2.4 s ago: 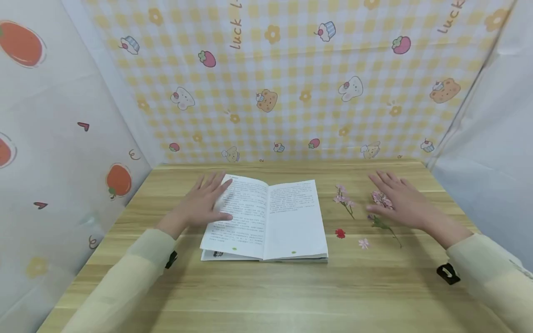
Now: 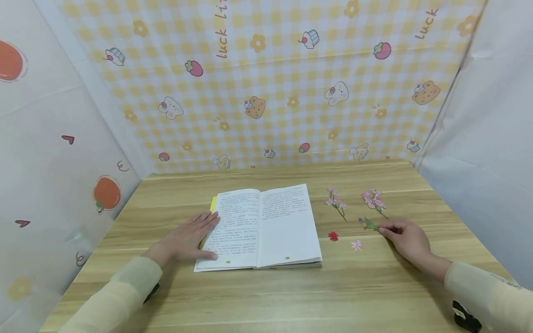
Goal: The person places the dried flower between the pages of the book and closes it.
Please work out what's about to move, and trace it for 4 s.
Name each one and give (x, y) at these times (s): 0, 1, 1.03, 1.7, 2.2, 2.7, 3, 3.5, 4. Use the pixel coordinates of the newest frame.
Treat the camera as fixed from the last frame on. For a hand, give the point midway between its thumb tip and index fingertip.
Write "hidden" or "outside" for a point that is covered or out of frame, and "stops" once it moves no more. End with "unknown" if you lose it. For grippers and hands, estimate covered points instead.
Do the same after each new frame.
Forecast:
green leafy sprig with purple flower: (371, 225) (364, 211) (364, 210) (321, 201) (291, 207) (274, 213) (270, 217) (268, 221) (268, 221)
right hand: (379, 231) (372, 215) (370, 215) (327, 212) (294, 218) (276, 222) (272, 226) stops

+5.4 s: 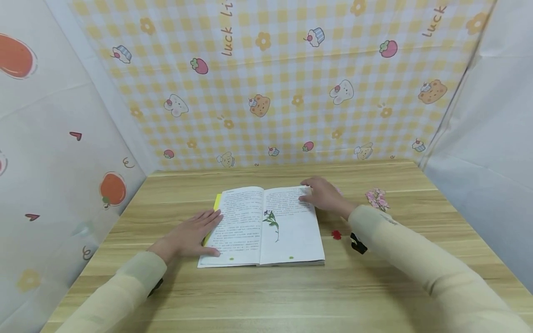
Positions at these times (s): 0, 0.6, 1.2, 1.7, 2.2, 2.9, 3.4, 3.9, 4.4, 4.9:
right hand: (298, 192) (298, 191) (298, 193) (297, 187) (307, 182) (291, 203) (265, 216) (251, 232) (246, 241) (242, 253)

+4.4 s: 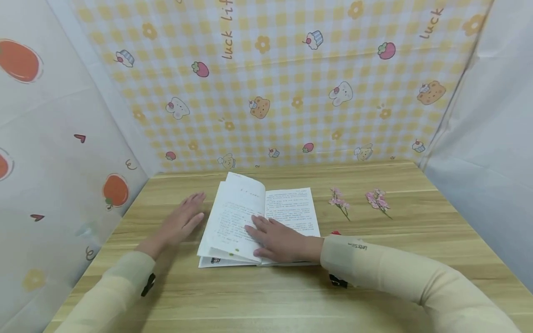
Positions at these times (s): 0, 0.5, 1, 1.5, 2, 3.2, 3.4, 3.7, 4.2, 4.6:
left hand: (200, 206) (219, 220) (228, 234) stops
right hand: (246, 241) (242, 252) unknown

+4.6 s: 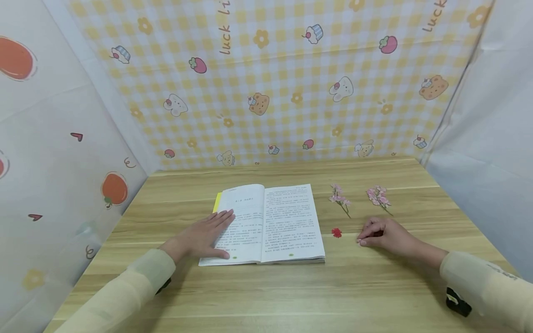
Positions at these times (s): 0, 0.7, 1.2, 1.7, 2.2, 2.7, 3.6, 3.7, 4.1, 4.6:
small pale pink flower: (358, 240) (351, 226) (326, 217) (295, 212) (272, 216) (269, 221) (269, 224) stops
right hand: (358, 244) (349, 226) (323, 218) (291, 212) (270, 218) (267, 223) (269, 222) (271, 222) (282, 210) (298, 189)

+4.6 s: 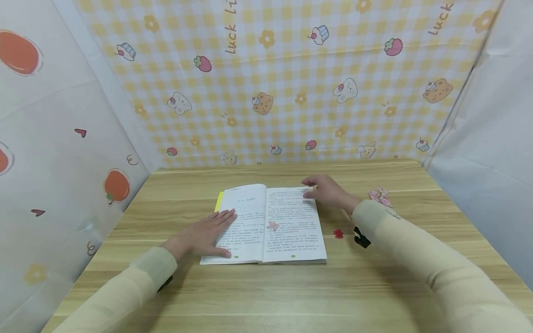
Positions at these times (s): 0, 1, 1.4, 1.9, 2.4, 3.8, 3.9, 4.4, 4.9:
left hand: (230, 236) (230, 236) (230, 236) (230, 237) (230, 236) (224, 222) (220, 215) (211, 199) (232, 222)
right hand: (301, 190) (305, 197) (302, 190) (304, 184) (305, 188) (257, 235) (255, 236) (251, 240) (249, 244)

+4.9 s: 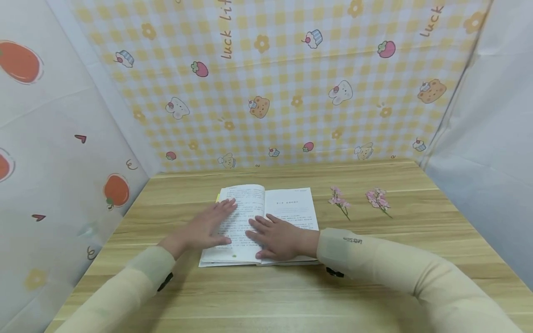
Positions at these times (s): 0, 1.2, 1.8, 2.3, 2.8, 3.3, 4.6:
right hand: (247, 246) (270, 227) (318, 211) (332, 226) (333, 232) (332, 234) (332, 223)

